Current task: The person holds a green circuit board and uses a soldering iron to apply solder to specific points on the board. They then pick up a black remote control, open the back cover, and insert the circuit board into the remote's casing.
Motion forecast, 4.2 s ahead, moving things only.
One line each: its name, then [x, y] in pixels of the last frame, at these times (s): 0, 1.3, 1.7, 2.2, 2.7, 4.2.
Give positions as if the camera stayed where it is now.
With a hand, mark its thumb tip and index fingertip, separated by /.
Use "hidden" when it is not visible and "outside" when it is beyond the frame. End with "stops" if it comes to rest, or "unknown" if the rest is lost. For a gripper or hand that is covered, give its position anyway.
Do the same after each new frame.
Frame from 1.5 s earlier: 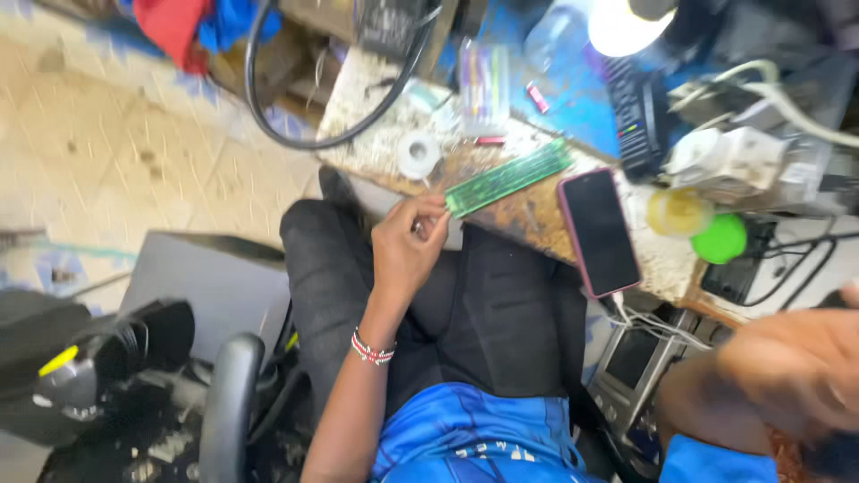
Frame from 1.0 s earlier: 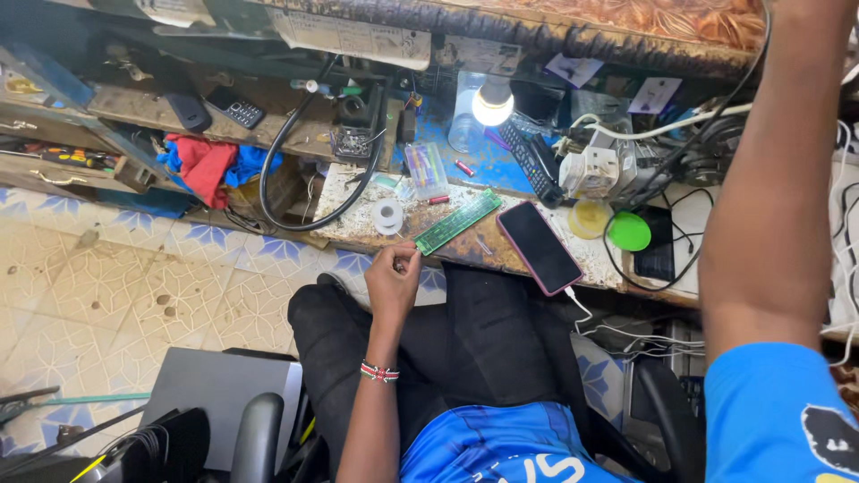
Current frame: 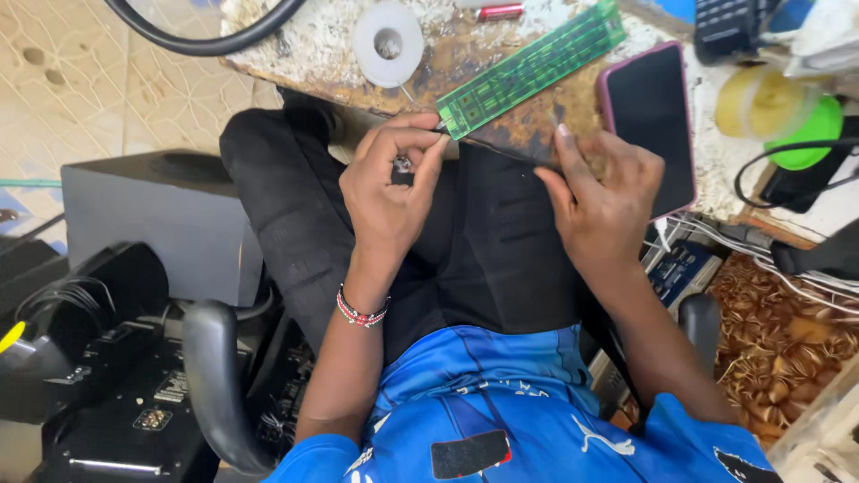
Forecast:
green circuit board: [530, 70] [518, 100] [511, 103] stops
small metal razor blade: [558, 117] [491, 149] [478, 150] stops
left hand: [442, 137]/[435, 135] [428, 141]/[429, 128] stops
right hand: [540, 164]/[559, 135] [503, 159]/[501, 137] [488, 154]/[487, 141] [481, 154]/[486, 141] [481, 146]/[490, 141] [485, 157]/[489, 144]

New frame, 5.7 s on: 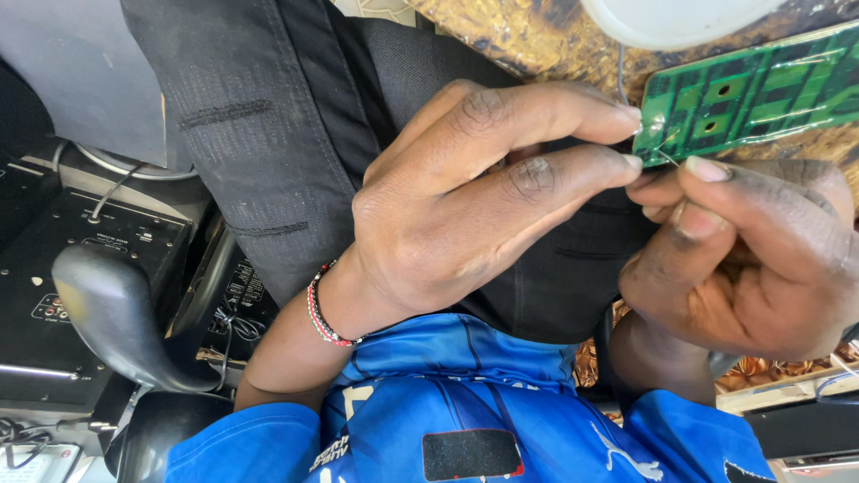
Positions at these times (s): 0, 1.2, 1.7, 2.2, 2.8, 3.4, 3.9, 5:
green circuit board: [770, 89] outside outside outside outside outside outside outside
small metal razor blade: [668, 158] [706, 174] outside outside outside hidden hidden hidden
left hand: [614, 175]/[630, 163] [596, 214]/[607, 195] unknown
right hand: [702, 206]/[705, 165] [759, 236]/[756, 175] outside outside outside outside [858, 412]/[833, 379] outside

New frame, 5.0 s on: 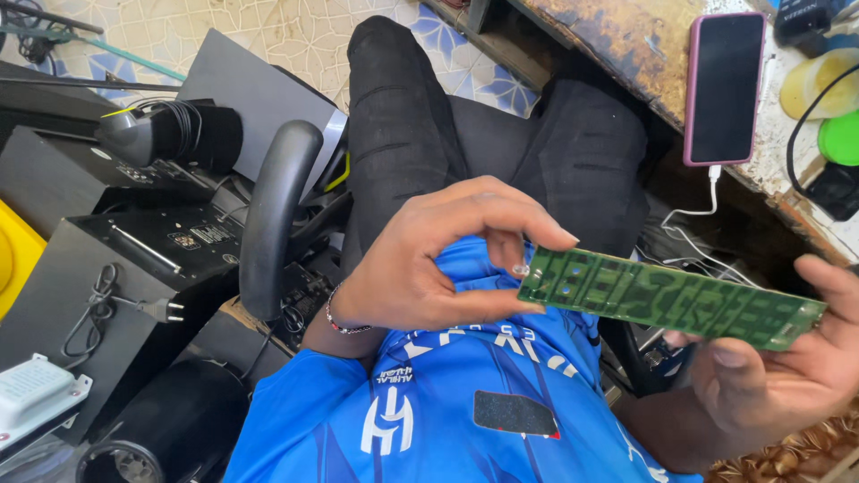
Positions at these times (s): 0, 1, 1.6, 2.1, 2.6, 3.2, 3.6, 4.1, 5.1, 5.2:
green circuit board: [668, 298] [681, 354] [589, 337] [597, 333] [601, 326] [603, 327] [599, 325] [592, 279] [496, 256] [493, 267]
left hand: [539, 302]/[557, 238] [529, 364]/[556, 294] [546, 333]/[602, 272] [563, 299]/[626, 265] [566, 284]/[620, 264] [572, 285]/[624, 269] [570, 284]/[620, 265] [578, 296]/[635, 216] [514, 202]/[535, 103] [516, 214]/[543, 110]
right hand: [730, 345]/[789, 269] [772, 394]/[774, 355] [670, 347]/[579, 335] [639, 328]/[623, 379] [631, 324]/[639, 379] [633, 327]/[639, 379] [632, 323]/[635, 377] [629, 276]/[569, 289] outside unknown

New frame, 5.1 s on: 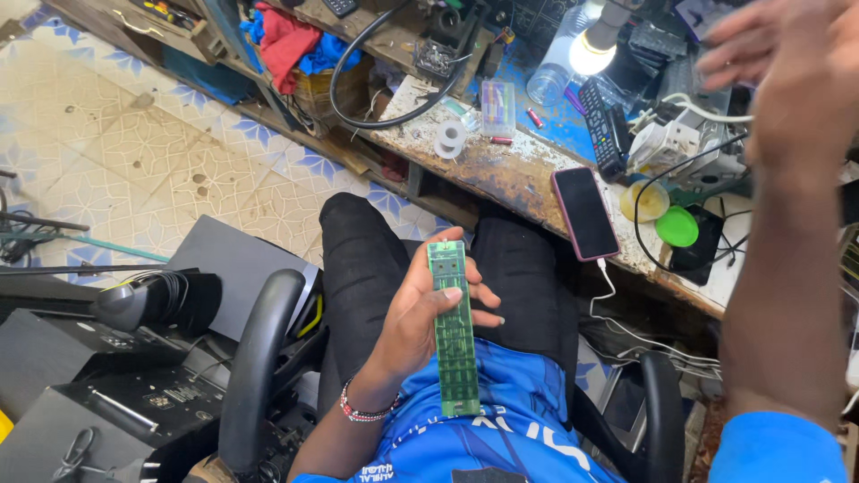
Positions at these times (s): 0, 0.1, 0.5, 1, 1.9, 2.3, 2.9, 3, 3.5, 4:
green circuit board: [454, 329] [454, 337] [453, 335] [459, 356] [480, 316] stops
left hand: [459, 291]/[459, 232] [462, 299]/[465, 235] [468, 295]/[482, 240] [467, 328]/[491, 281] [463, 329]/[504, 306] stops
right hand: [692, 111]/[659, 154] [812, 19]/[746, 84] unknown

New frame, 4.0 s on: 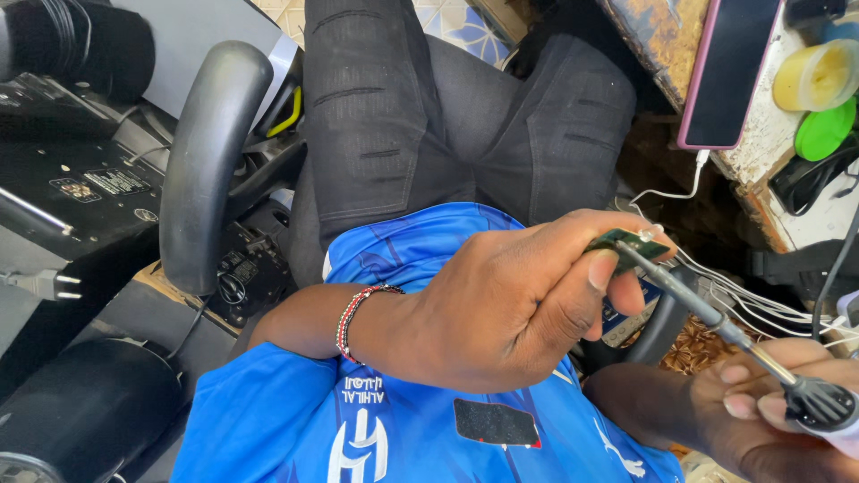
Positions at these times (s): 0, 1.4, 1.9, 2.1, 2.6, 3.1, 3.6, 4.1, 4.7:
green circuit board: [628, 247] [612, 262] [617, 264] [620, 261] [621, 259] [612, 247] [565, 66] outside outside
soldering iron: [805, 392] [820, 408] [817, 412] [812, 410] [807, 402] [795, 393] [803, 163] [710, 12] [713, 6]
left hand: [601, 270]/[657, 233] [602, 275]/[647, 248] [600, 279]/[642, 248] [600, 279]/[645, 249] [596, 274]/[644, 247] [591, 261]/[635, 234] [558, 45]/[592, 80] outside outside
right hand: [842, 476]/[767, 408] outside/[785, 418] outside/[773, 429] [833, 476]/[768, 424] [829, 476]/[764, 416] [830, 475]/[755, 406] [813, 232]/[775, 210] [750, 28]/[739, 13] [754, 9]/[719, 49]

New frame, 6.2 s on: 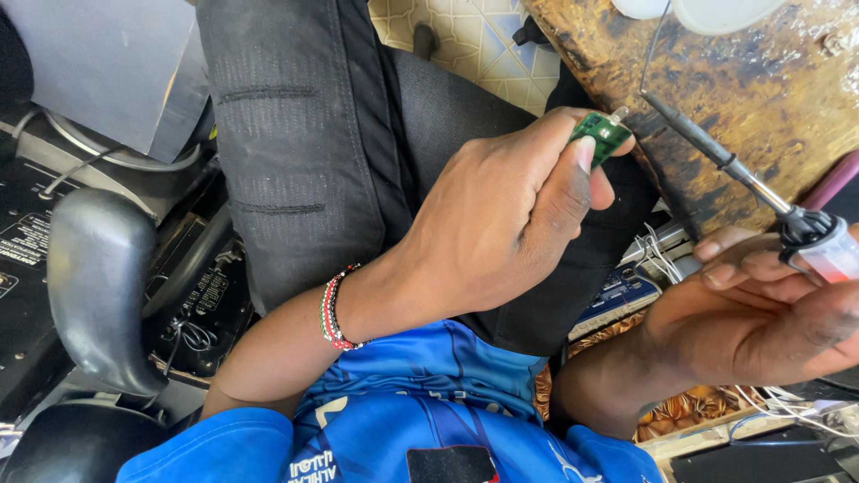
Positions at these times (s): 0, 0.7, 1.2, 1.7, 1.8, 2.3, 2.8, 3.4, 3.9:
green circuit board: [600, 138] [612, 156] [620, 180] [623, 211] stops
soldering iron: [801, 225] [826, 259] [834, 210] [803, 350] [794, 330] [793, 291] [798, 286] [800, 275] [803, 274]
left hand: [582, 151]/[614, 147] [598, 189]/[619, 154] [603, 210]/[632, 171] [602, 236]/[634, 196] [599, 244]/[634, 203] [601, 247]/[633, 207] [600, 244]/[632, 199] stops
right hand: [833, 306]/[766, 272] outside/[789, 305] outside/[857, 386] outside/[849, 405] outside/[817, 377] outside/[802, 330] outside/[793, 315] outside/[800, 306] outside/[796, 305]

